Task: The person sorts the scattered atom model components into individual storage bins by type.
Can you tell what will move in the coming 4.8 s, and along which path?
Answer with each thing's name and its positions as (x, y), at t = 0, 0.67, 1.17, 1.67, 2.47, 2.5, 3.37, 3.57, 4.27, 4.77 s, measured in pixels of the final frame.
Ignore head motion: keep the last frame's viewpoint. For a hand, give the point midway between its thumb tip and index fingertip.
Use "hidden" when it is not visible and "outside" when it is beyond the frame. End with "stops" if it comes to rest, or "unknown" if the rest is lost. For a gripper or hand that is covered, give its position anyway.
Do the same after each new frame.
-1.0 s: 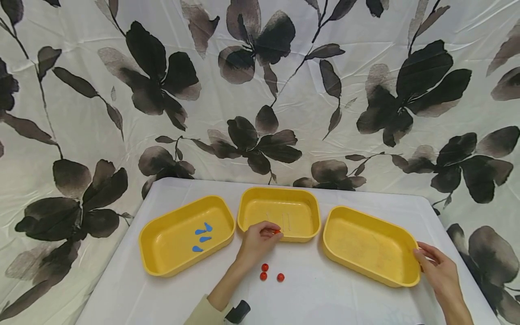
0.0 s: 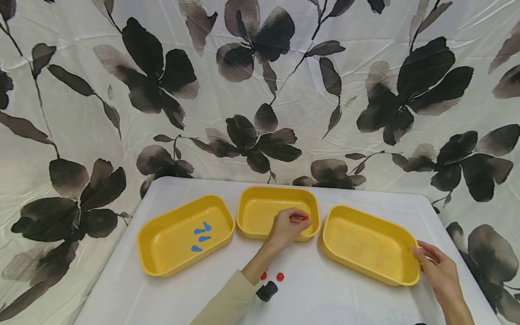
red atom ball: (306, 218) (330, 226) (343, 237) hidden hidden hidden (352, 260) stops
left hand: (302, 219) (326, 227) (336, 238) (337, 246) (337, 244) (337, 244) (337, 238) (332, 237) (310, 239) (294, 242)

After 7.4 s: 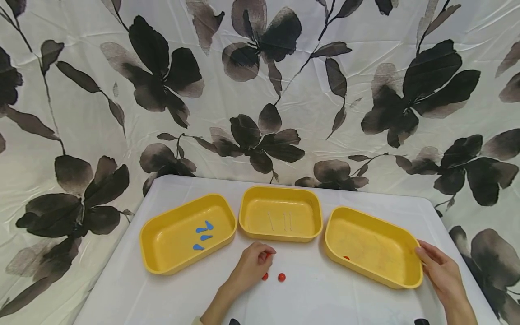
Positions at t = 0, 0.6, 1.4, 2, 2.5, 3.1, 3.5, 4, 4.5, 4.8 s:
red atom ball: (267, 255) (280, 247) (292, 234) (309, 224) (319, 218) (338, 222) (342, 230) (344, 240) (345, 244) (345, 247)
left hand: (266, 254) (278, 247) (291, 234) (306, 224) (317, 220) (336, 224) (340, 232) (342, 244) (341, 249) (340, 250)

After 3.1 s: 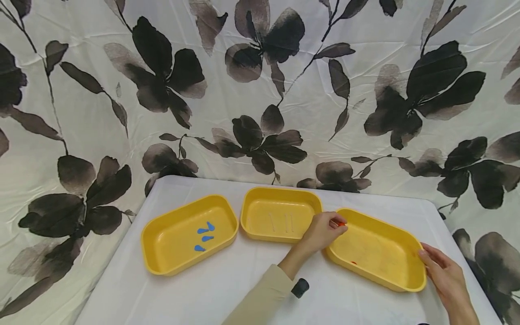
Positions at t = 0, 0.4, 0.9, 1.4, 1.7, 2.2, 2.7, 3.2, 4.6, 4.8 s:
red atom ball: (341, 224) (345, 232) (344, 243) (346, 248) (348, 251) (350, 255) (338, 247) stops
left hand: (338, 225) (343, 234) (345, 246) (343, 251) (343, 253) (346, 249) (342, 242) (328, 239) (293, 245) (287, 247)

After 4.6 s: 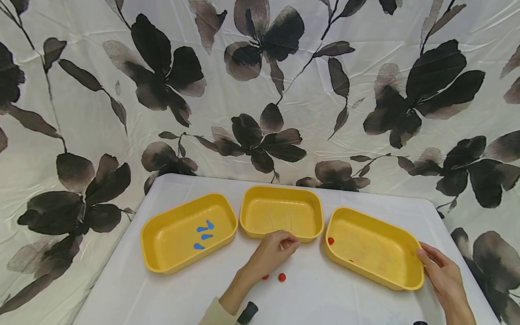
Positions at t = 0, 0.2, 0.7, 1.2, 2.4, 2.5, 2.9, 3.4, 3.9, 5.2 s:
red atom ball: (266, 277) (266, 277) (266, 277) (265, 274) (270, 259) (272, 256) (280, 248) (290, 240) (303, 233) (343, 226)
left hand: (291, 244) (285, 246) (271, 254) (265, 269) (269, 259) (270, 256) (278, 248) (288, 241) (300, 234) (341, 229)

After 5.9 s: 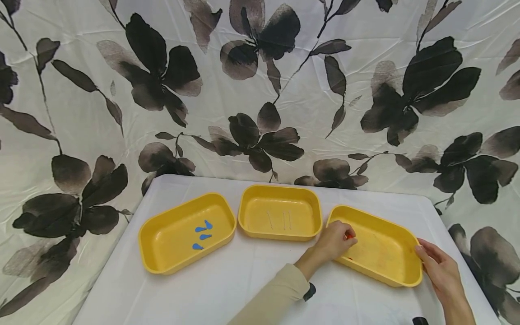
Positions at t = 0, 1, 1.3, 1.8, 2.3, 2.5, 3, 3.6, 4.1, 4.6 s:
red atom ball: (349, 237) hidden hidden (354, 258) stops
left hand: (347, 239) (347, 250) (347, 251) (350, 248) (348, 245) (346, 245) (334, 243) (313, 243) (297, 250) (283, 262)

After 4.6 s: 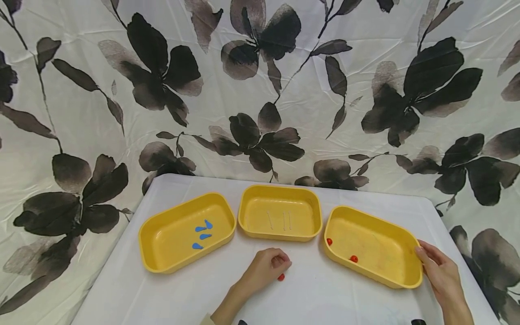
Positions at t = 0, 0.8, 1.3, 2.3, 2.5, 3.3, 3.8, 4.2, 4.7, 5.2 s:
red atom ball: (281, 277) (281, 275) (282, 269) (293, 255) (296, 251) (313, 236) (322, 230) (335, 226) (344, 229) hidden
left hand: (283, 262) (278, 275) (279, 270) (291, 251) (293, 246) (309, 228) (318, 222) (329, 222) (337, 226) (350, 238)

